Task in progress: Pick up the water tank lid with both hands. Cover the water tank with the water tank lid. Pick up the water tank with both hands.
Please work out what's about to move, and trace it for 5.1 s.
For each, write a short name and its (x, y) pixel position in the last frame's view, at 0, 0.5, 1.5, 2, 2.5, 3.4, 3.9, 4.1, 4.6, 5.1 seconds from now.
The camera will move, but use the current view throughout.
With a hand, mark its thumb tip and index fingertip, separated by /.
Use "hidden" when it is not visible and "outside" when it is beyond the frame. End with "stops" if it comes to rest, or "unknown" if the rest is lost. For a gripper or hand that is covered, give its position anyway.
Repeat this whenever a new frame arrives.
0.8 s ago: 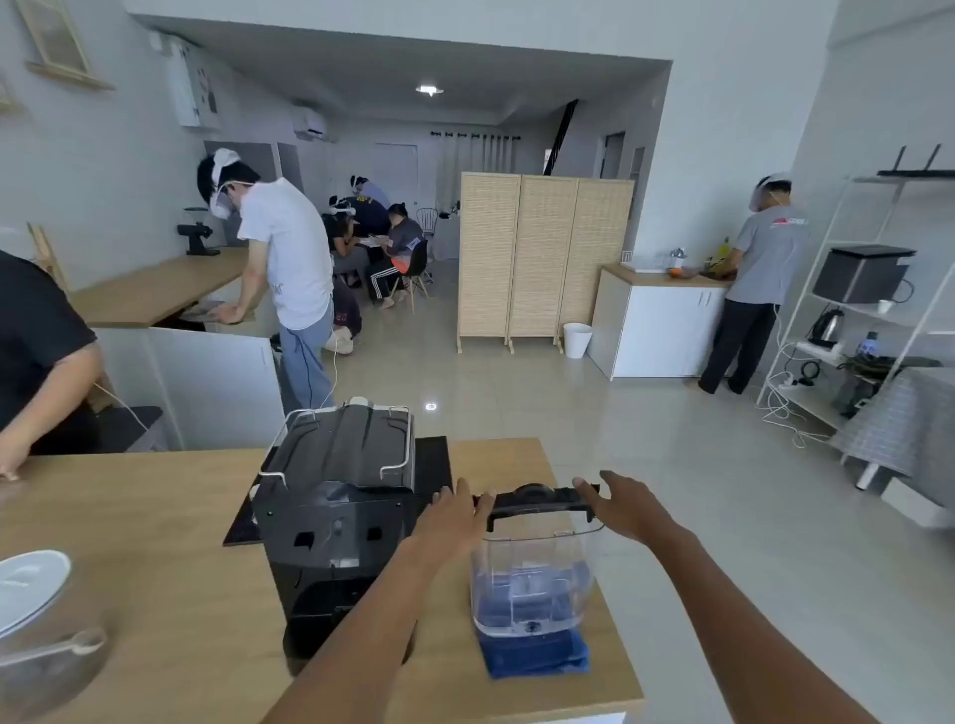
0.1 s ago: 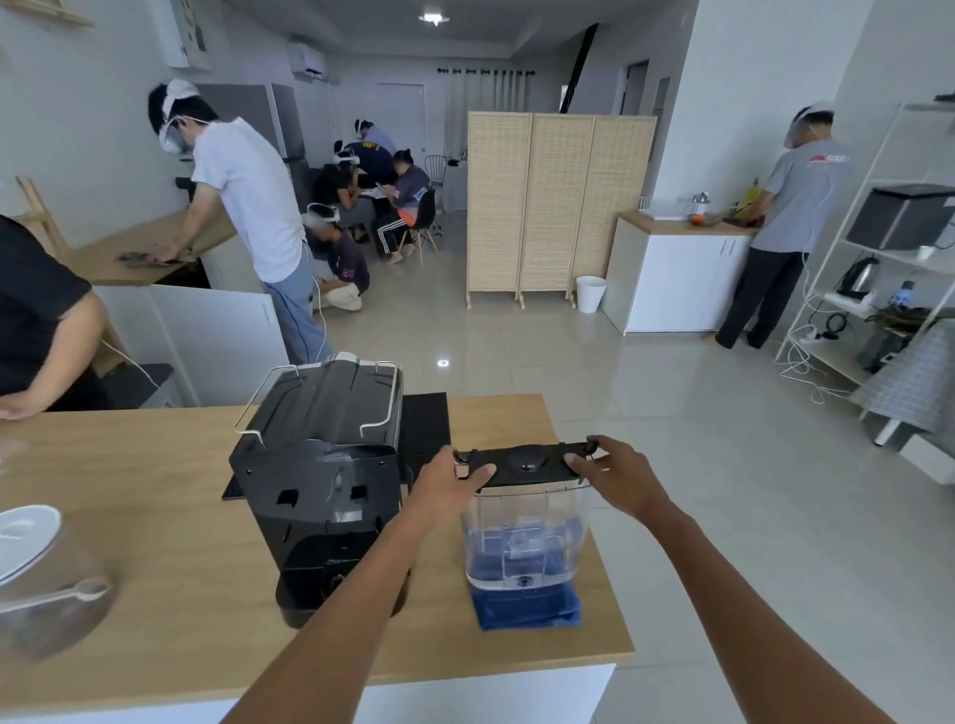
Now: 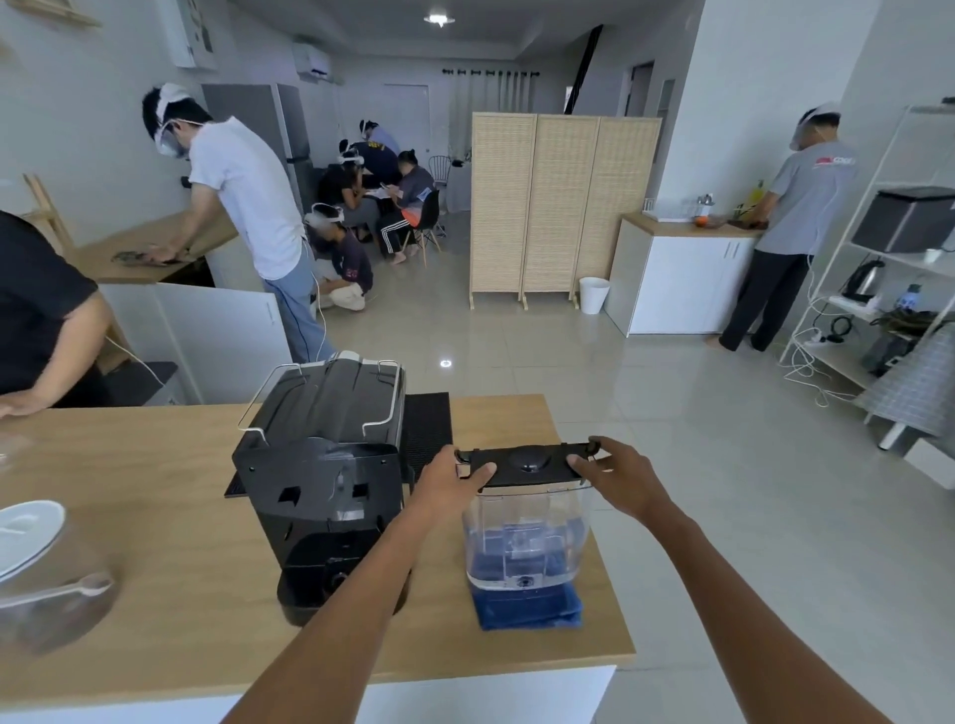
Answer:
left hand: (494, 464)/(467, 456) (494, 466)/(473, 458) (488, 461)/(461, 407) (491, 468)/(480, 409) (504, 483)/(486, 411) (488, 461)/(484, 428) (497, 487)/(484, 446) (495, 490)/(483, 446) (512, 524)/(485, 453) (509, 518)/(479, 448)
right hand: (571, 457)/(583, 454) (567, 459)/(575, 446) (575, 462)/(594, 411) (573, 465)/(589, 418) (578, 459)/(588, 428) (575, 476)/(589, 436) (576, 484)/(581, 445) (573, 488)/(579, 448) (550, 531)/(578, 453) (551, 525)/(578, 449)

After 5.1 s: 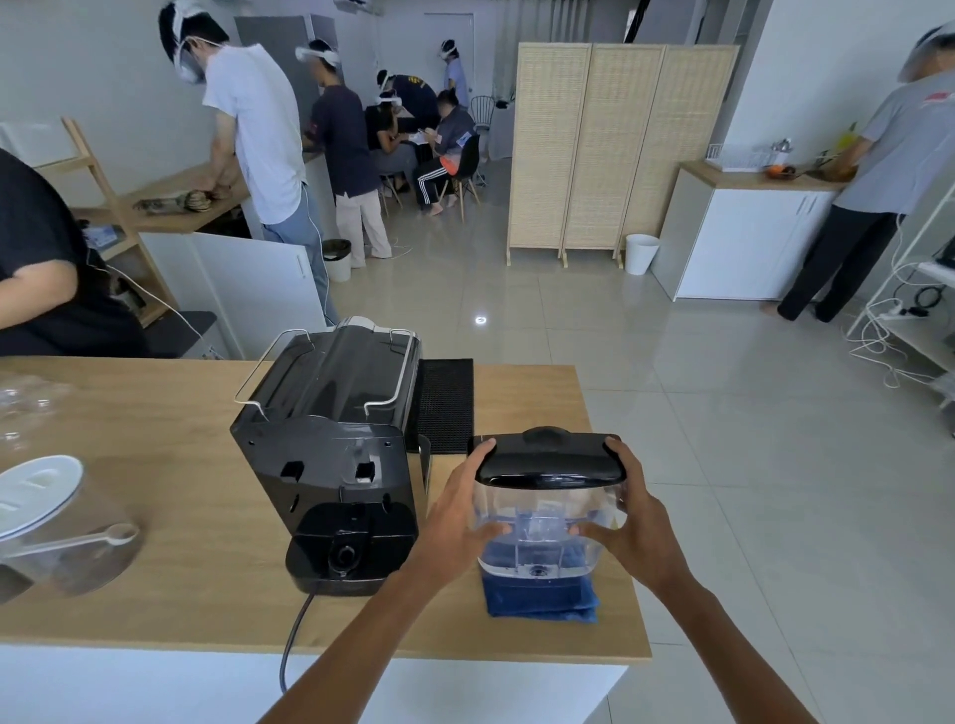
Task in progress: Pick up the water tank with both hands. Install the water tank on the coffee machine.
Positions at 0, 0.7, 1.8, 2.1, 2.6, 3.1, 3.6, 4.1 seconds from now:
black water tank lid: (548, 458) (471, 448) (289, 449) (294, 436) (294, 435) (303, 456) stops
clear plastic water tank: (543, 527) (464, 532) (269, 521) (273, 503) (272, 498) (283, 513) stops
left hand: (521, 514)/(492, 436) (427, 528)/(389, 428) (249, 500)/(210, 417) (254, 484)/(212, 405) (253, 480)/(215, 398) (257, 499)/(230, 425) (260, 500)/(225, 426) (263, 502)/(221, 435)
right hand: (568, 523)/(605, 442) (505, 538)/(551, 420) (311, 518)/(374, 419) (316, 504)/(377, 411) (317, 501)/(377, 409) (323, 518)/(383, 433) (331, 521)/(387, 437) (335, 521)/(394, 443)

